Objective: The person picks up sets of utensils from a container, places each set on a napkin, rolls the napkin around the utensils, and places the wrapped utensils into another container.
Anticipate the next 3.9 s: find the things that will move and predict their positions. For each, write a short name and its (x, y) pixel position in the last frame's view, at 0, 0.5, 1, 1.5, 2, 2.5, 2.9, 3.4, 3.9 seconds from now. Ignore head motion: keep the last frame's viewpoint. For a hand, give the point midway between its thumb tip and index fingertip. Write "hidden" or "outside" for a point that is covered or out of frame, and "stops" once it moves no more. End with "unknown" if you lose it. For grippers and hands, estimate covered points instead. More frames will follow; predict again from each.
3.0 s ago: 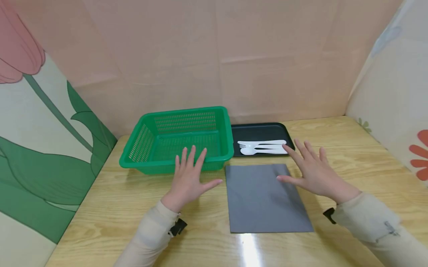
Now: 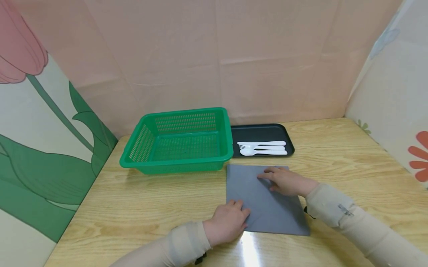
left hand: (255, 221) (253, 220) (252, 218) (252, 219) (252, 218) (251, 218) (251, 217) (250, 216) (249, 215)
right hand: (272, 184) (273, 184) (276, 185) (277, 186) (278, 187) (278, 190) (280, 192) stops

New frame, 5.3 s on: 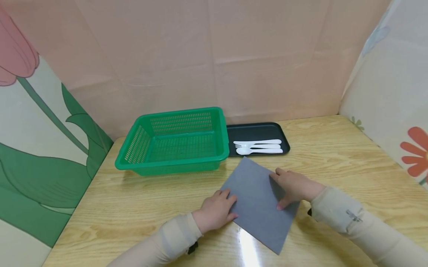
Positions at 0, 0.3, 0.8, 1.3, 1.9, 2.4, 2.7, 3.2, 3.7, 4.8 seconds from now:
right hand: (281, 193) (282, 193) (283, 195) (283, 195) (283, 197) (283, 197) (283, 197) (283, 196) (284, 195) (282, 184)

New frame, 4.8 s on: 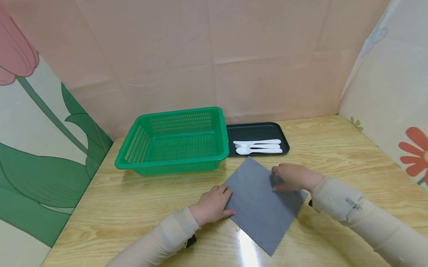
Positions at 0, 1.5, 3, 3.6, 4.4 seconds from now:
right hand: (282, 184) (277, 164) (278, 154) (277, 152) (275, 151)

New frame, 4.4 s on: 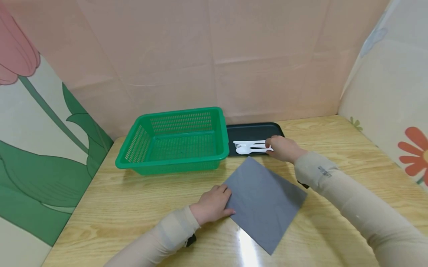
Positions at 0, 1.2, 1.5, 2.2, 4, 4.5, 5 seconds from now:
right hand: (275, 151) (270, 151) stops

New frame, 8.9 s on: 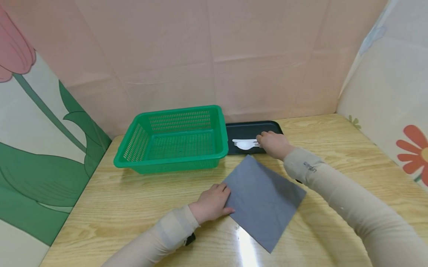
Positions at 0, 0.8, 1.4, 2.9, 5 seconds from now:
white plastic spoon: (259, 145) (259, 145) (260, 147) (262, 150) (263, 160)
right hand: (269, 147) (270, 147) (271, 149) (271, 152) (270, 158)

